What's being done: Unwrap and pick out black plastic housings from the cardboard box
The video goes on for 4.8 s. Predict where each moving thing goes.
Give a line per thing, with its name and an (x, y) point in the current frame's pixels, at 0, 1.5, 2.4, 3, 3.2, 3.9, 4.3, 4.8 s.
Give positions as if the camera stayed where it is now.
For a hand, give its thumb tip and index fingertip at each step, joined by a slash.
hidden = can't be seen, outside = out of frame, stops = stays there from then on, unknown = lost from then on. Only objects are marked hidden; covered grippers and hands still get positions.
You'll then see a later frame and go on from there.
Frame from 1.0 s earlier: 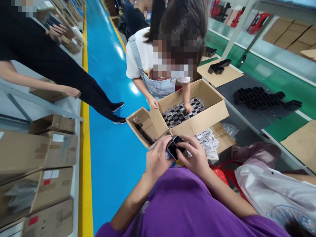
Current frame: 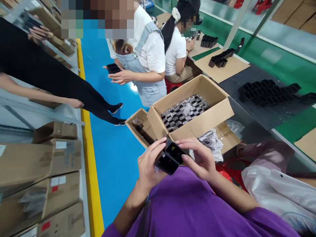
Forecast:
black plastic housing: (167, 163) (149, 120) (162, 115) (164, 114) (165, 114) (166, 116) (167, 117) (159, 117)
black plastic housing: (176, 152) (159, 111) (175, 109) (176, 109) (177, 109) (177, 111) (177, 111) (178, 113)
crumpled clear plastic wrap: (157, 169) (137, 121) (153, 115) (156, 114) (157, 115) (158, 117) (158, 119) (151, 118)
left hand: (173, 160)/(166, 145) (155, 123)/(151, 102) (171, 123)/(168, 100) (174, 124)/(168, 101) (174, 124)/(169, 101) (174, 124)/(169, 103) (173, 125)/(169, 104) (171, 126)/(163, 104)
right hand: (182, 156)/(178, 148) (163, 118)/(161, 101) (190, 111)/(185, 102) (187, 114)/(186, 105) (187, 115)/(186, 106) (184, 118)/(183, 109) (176, 125)/(174, 114) (187, 111)/(177, 114)

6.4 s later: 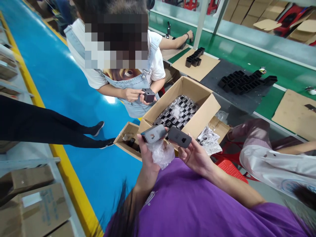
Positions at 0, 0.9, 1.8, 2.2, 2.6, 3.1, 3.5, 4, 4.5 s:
black plastic housing: (154, 135) (146, 138) (149, 138) (156, 142) (175, 167) (175, 165) (162, 150) (171, 149) (163, 142)
black plastic housing: (179, 138) (180, 134) (174, 133) (173, 131) (175, 130) (176, 132) (176, 133) (172, 134) (164, 130)
crumpled clear plastic wrap: (162, 153) (158, 150) (155, 151) (160, 156) (173, 176) (170, 168) (167, 160) hidden hidden
left hand: (136, 132)/(162, 132) (136, 136)/(150, 128) (144, 142)/(147, 125) (152, 145)/(156, 129) (179, 177)/(184, 161) (183, 172)/(183, 159) (170, 155)/(166, 137) (174, 154)/(175, 137) (166, 149)/(162, 136)
right hand: (189, 135)/(180, 141) (189, 132)/(181, 138) (185, 132)/(181, 137) (177, 140)/(177, 137) (178, 142)/(176, 136) (178, 145)/(176, 139) (179, 144)/(177, 140) (179, 143)/(175, 140) (162, 153)/(164, 148)

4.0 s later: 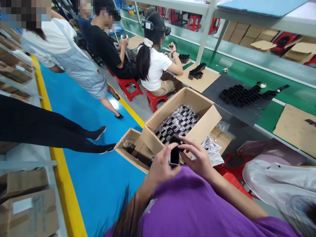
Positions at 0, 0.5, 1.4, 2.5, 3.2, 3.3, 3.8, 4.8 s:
black plastic housing: (174, 157) (166, 150) hidden (169, 134) (176, 126) (176, 124) (177, 124) hidden
black plastic housing: (176, 142) (167, 138) (193, 110) (181, 108) (184, 118) (183, 119) (184, 119) hidden
crumpled clear plastic wrap: hidden hidden hidden (170, 141) (180, 132) (178, 133) (179, 132) (176, 129)
left hand: (177, 162)/(178, 145) (169, 157)/(165, 143) unknown
right hand: (182, 151)/(179, 148) (164, 161)/(167, 156) (194, 106)/(197, 113) (181, 107)/(179, 108) (185, 119)/(183, 119) (184, 120)/(183, 119) (184, 119)/(184, 120) (185, 123)/(184, 124)

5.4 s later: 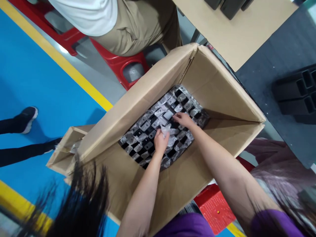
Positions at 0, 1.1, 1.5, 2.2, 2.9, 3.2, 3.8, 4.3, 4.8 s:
crumpled clear plastic wrap: (167, 135) (157, 129) (146, 137) (147, 131) (160, 120) (155, 124) (165, 114) (165, 110) (164, 116)
black plastic housing: hidden hidden hidden hidden hidden (171, 94) (173, 96) (174, 100) (172, 101)
left hand: (166, 133)/(167, 132) (154, 127)/(152, 119) (143, 131)/(144, 131) (145, 125)/(145, 125) (155, 116)/(157, 112) (153, 118)/(152, 118) (161, 111)/(160, 102) (161, 106)/(162, 103) (160, 112)/(161, 106)
right hand: (170, 120)/(171, 121) (158, 117)/(159, 117) (158, 106)/(156, 106) (162, 103)/(160, 102) (162, 104)/(161, 103) (170, 97)/(168, 93) (170, 96)/(169, 99) (172, 106)/(167, 101) (164, 102)/(164, 102)

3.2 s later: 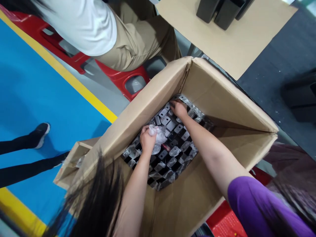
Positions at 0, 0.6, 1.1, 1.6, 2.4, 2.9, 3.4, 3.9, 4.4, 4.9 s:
crumpled clear plastic wrap: (157, 135) (167, 124) (167, 121) (166, 126) (164, 129) (165, 129) (162, 135) (167, 137) (171, 128) (169, 131)
black plastic housing: (172, 105) (174, 107) (175, 111) (173, 112) (171, 114) stops
black plastic housing: hidden hidden hidden hidden hidden (184, 98) (182, 98) (183, 97) (179, 101) (177, 100)
left hand: (155, 130)/(155, 129) (163, 122)/(162, 112) (163, 116)/(164, 113) (163, 123)/(163, 116) (161, 122)/(158, 118) (164, 124)/(162, 123) (160, 130)/(158, 130) (165, 131)/(163, 124) (169, 122)/(169, 123) (168, 127)/(166, 124)
right hand: (172, 106)/(170, 102) (171, 106)/(171, 109) (174, 115)/(169, 110) (166, 113)/(166, 112) (170, 99)/(169, 101) (182, 101)/(180, 99) (182, 99)/(182, 97) (183, 97)/(183, 96) (186, 106)/(183, 100) (181, 110)/(179, 109)

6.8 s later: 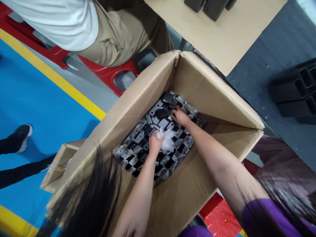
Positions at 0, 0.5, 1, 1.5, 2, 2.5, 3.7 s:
crumpled clear plastic wrap: (166, 139) (170, 132) (164, 140) (167, 144) (177, 136) (175, 137) (174, 138)
left hand: (164, 134)/(164, 134) (167, 129)/(164, 120) (163, 133)/(162, 134) (165, 138)/(164, 138) (175, 131)/(174, 128) (173, 133)/(172, 131) (172, 135)/(171, 132)
right hand: (171, 116)/(171, 116) (171, 112)/(171, 114) (184, 127)/(185, 126) (182, 126)/(179, 121) (183, 122)/(182, 123) (185, 118)/(183, 119) (184, 115)/(182, 114)

